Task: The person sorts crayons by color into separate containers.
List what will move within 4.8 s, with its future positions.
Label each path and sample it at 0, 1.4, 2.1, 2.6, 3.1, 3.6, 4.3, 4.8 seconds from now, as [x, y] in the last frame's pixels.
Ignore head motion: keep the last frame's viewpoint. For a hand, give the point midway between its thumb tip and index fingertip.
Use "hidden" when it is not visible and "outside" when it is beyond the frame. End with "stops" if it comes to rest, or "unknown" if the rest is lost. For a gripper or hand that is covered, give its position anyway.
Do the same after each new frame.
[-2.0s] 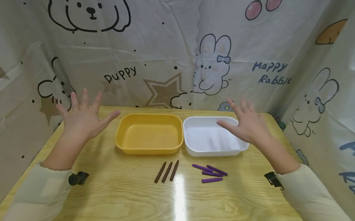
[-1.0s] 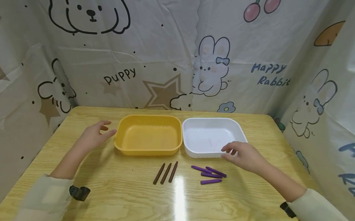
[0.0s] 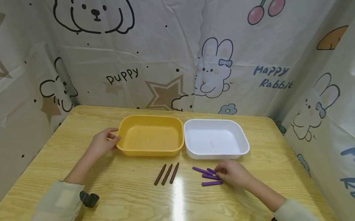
purple crayon: [214, 172] [207, 154] [188, 143] [172, 140] [160, 141] [153, 145] [152, 147] [154, 148]
right hand: [214, 171] [207, 155] [189, 144] [174, 141] [162, 142] [155, 145] [154, 146] [157, 141]

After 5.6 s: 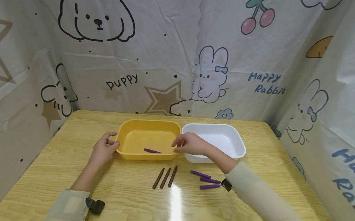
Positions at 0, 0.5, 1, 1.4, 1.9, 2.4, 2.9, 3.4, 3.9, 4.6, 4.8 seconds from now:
purple crayon: [201, 175] [201, 175] [201, 175] [201, 175] [200, 174] [200, 175] [199, 172] [195, 167] [191, 158] [183, 148] [180, 147]
right hand: [173, 148] [191, 161] [203, 170] [203, 173] [201, 173] [201, 174] [200, 172] [196, 167] [192, 158] [184, 149] [182, 148]

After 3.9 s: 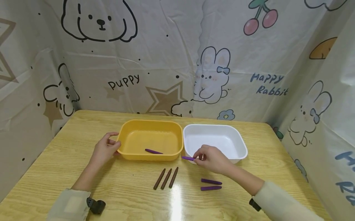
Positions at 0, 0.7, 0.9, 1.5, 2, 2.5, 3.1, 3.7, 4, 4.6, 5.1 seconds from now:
purple crayon: [192, 159] [184, 149] [181, 148] [171, 145] [162, 143] [158, 145] [157, 148] stops
right hand: [193, 159] [186, 150] [183, 148] [173, 145] [165, 144] [160, 145] [158, 148] [159, 149] [159, 149] [159, 144] [163, 143]

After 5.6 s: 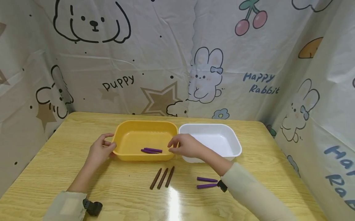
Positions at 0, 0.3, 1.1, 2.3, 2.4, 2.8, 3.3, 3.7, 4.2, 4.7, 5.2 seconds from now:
purple crayon: [207, 179] [207, 179] [207, 179] [207, 179] [206, 179] [206, 179] [206, 180] [206, 178] [207, 173] [207, 167] [204, 163]
right hand: [169, 148] [179, 153] [196, 169] [206, 177] [205, 177] [204, 178] [204, 178] [204, 177] [205, 172] [204, 167] [203, 164]

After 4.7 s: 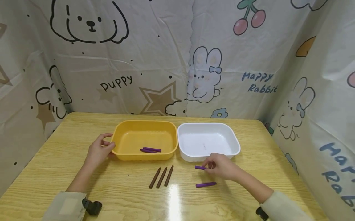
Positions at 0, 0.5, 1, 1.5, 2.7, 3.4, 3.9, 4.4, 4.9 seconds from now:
purple crayon: [204, 168] [202, 165] [196, 157] [188, 152] [168, 144] [160, 144] [155, 144] stops
right hand: [203, 167] [201, 164] [195, 157] [187, 152] [169, 144] [160, 144] [156, 144] stops

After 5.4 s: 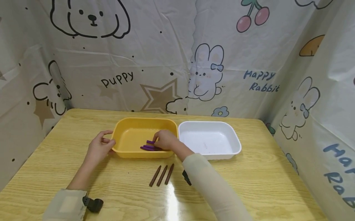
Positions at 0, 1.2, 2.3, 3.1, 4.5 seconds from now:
right hand: [154, 143] [153, 140] [160, 147] [176, 158] [203, 178]

